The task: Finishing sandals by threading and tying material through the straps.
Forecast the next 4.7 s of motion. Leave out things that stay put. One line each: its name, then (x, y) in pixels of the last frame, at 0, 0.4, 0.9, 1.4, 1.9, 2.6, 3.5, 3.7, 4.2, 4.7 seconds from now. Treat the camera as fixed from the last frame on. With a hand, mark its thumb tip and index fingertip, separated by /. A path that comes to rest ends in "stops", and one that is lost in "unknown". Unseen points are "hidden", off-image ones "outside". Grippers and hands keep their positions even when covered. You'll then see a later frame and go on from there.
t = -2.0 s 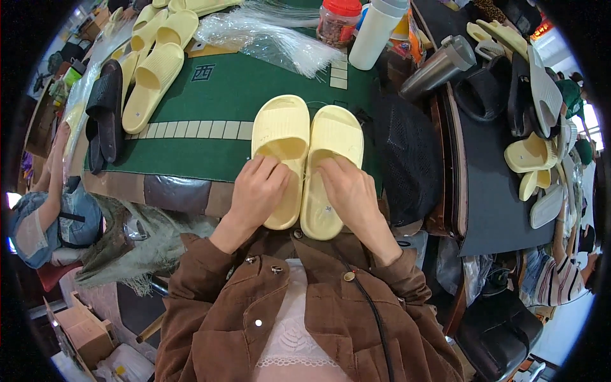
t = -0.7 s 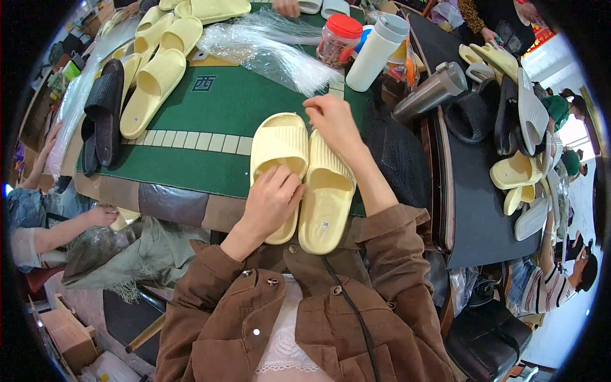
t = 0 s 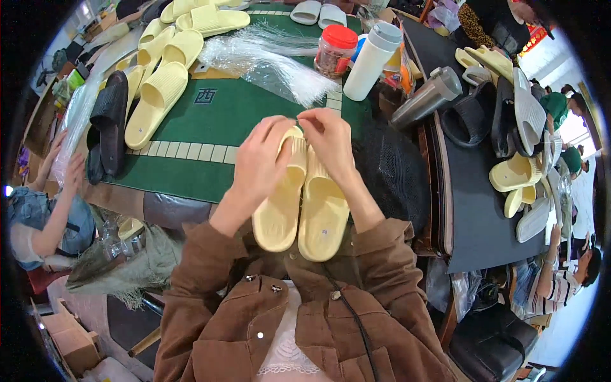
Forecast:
thin clear plastic tie: hidden hidden hidden hidden hidden hidden (417, 170) (466, 180) (475, 170) hidden
left hand: (291, 146)/(293, 134) (302, 124)/(300, 122) (296, 123)/(295, 121) (298, 123)/(298, 121) (299, 128)/(303, 123) (301, 128)/(302, 124) (299, 133)/(298, 132) (295, 132)/(296, 133) (299, 133)/(298, 134) (291, 129)/(294, 124)
right hand: (304, 120)/(303, 117) (313, 121)/(310, 117) (307, 125)/(303, 119) (307, 124)/(303, 118) (307, 123)/(308, 111) (309, 122)/(310, 120) (479, 163)/(475, 159) (516, 172)/(512, 167) (532, 143)/(547, 131) (528, 135)/(537, 130)

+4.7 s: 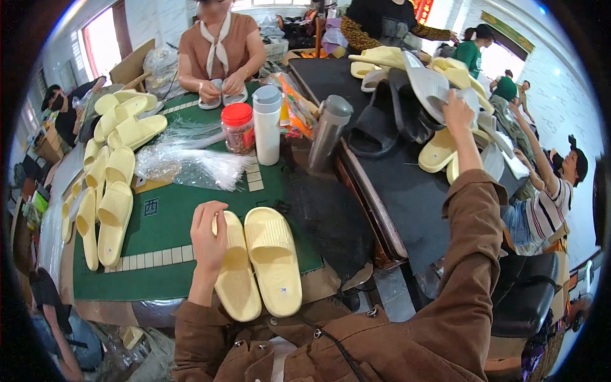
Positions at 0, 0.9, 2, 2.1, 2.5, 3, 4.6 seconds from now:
yellow slide sandal (left foot): (234, 267) (222, 264) (87, 243) (78, 268) stops
yellow slide sandal (right foot): (273, 261) (266, 260) (98, 219) (91, 251) stops
light gray slide sandal (right foot): (429, 88) (409, 185) (411, 186) (411, 186) (411, 186) (408, 186) (261, 250)
light gray slide sandal (left foot): (468, 103) (461, 206) (460, 202) (455, 204) (472, 198) (451, 184) (215, 257)
left hand: (223, 215)/(225, 210) (275, 264)/(259, 242) (104, 259)/(94, 247) (110, 269)/(104, 255) (172, 254)/(177, 243) (178, 257)/(184, 246) (205, 261)/(195, 236)
right hand: (446, 104)/(452, 94) (438, 209)/(446, 195) (441, 225)/(456, 202) (446, 217)/(455, 200) (465, 187)/(469, 178) (444, 193)/(438, 175) (285, 235)/(277, 202)

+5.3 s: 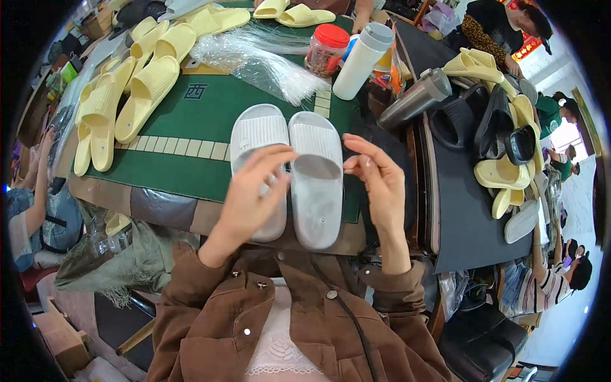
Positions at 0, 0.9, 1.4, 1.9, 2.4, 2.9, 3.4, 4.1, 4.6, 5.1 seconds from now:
light gray slide sandal (right foot): (316, 179) (316, 179) (316, 179) (316, 179) (315, 178) (315, 179) (311, 197) stops
light gray slide sandal (left foot): (260, 170) (260, 170) (260, 170) (260, 170) (259, 171) (259, 171) (259, 180) stops
thin clear plastic tie: (320, 170) (291, 204) (289, 240) (290, 220) (290, 184) (288, 168) (290, 143) (293, 114) (282, 111) (281, 111)
left hand: (279, 178)/(284, 147) (274, 212)/(283, 204) (267, 243)/(273, 235) (275, 223)/(273, 219) (290, 181)/(279, 167) (299, 174)/(281, 147) (289, 182)/(281, 167) (292, 184)/(283, 164) (293, 185)/(282, 166) (292, 194)/(280, 166)
right hand: (361, 158)/(350, 139) (416, 187)/(427, 161) (319, 244)/(306, 229) (319, 224)/(307, 211) (310, 179)/(303, 168) (311, 179)/(306, 158) (329, 181)/(322, 167) (293, 116)/(295, 110) (282, 108)/(282, 116) (278, 107)/(278, 112)

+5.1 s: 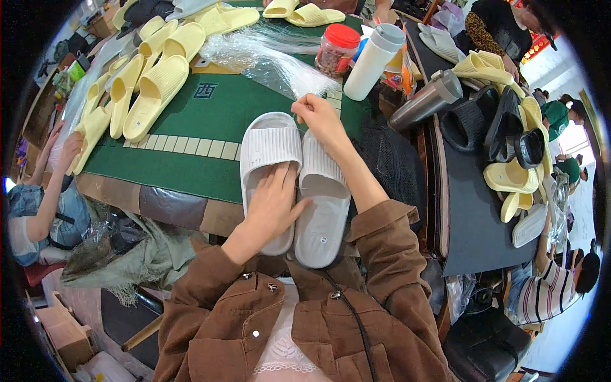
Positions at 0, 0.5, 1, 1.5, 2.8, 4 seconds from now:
black slide sandal (right foot): (529, 149) (529, 149) (529, 149) (529, 149) (529, 149) (538, 160)
thin clear plastic tie: (294, 111) (305, 108) (310, 107) (310, 108) hidden hidden
left hand: (304, 194)/(292, 166) (306, 114)/(308, 104) (305, 113)/(305, 114) (305, 117)/(305, 115) (296, 123)/(298, 120) (294, 214)/(308, 186)
right hand: (291, 107)/(291, 112) (309, 110)/(303, 111) (321, 108)/(310, 102) (315, 110)/(307, 99) (396, 103)/(370, 98) (537, 196)/(528, 188)

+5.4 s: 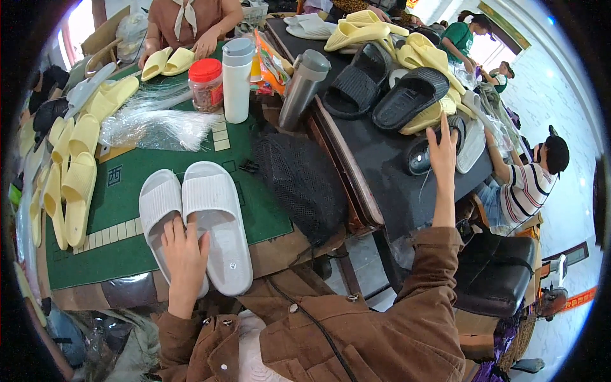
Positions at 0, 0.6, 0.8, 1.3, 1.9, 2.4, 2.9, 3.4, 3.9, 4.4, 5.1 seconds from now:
light gray slide sandal (right foot): (218, 227) (220, 226) (212, 231) (77, 219) (63, 230) stops
light gray slide sandal (left foot): (169, 229) (165, 234) (160, 241) (48, 238) (48, 250) stops
black slide sandal (left foot): (411, 97) (409, 100) (428, 113) (428, 121) (244, 166) (187, 225) (179, 233) (195, 248) stops
black slide sandal (right foot): (432, 149) (447, 122) (468, 121) (469, 119) (286, 105) (213, 200) (220, 215) (231, 228) stops
thin clear plastic tie: (422, 189) hidden hidden hidden hidden hidden hidden hidden hidden (221, 231) (192, 244)
left hand: (202, 236)/(189, 214) (203, 237)/(192, 221) (195, 236)/(188, 220) (60, 233)/(56, 219) (84, 229)/(69, 213) (168, 237)/(150, 204) (156, 240)/(146, 205) (179, 254)/(167, 215) (179, 253)/(166, 214) (186, 247)/(180, 219) (134, 239)/(136, 224)
right hand: (428, 129)/(442, 112) (411, 97)/(425, 94) (434, 106)/(446, 104) (454, 129)/(461, 119) (293, 199)/(302, 162) (239, 199)/(238, 167) (243, 198)/(234, 166) (267, 217)/(249, 185) (343, 123)/(337, 103) (253, 210)/(239, 200) (242, 240)/(236, 232)

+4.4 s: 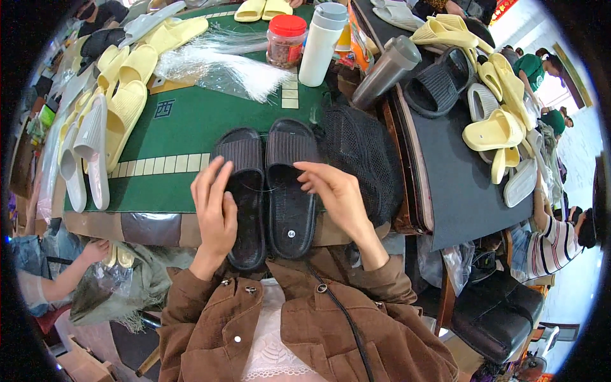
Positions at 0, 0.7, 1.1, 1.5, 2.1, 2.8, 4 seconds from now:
thin clear plastic tie: (272, 189) (240, 195) (245, 299) (268, 239) (267, 172) (284, 121) (257, 125)
left hand: (229, 197)/(232, 166) (175, 175)/(183, 160) (220, 232)/(230, 226) (253, 214)/(235, 184) (280, 184)/(253, 182) (278, 172)/(260, 174) (278, 171)/(259, 176)
right hand: (312, 177)/(300, 163) (294, 205)/(291, 196) (299, 242)/(289, 235) (296, 200)/(290, 191) (286, 186)/(283, 176) (300, 120)/(302, 118) (260, 120)/(260, 120)

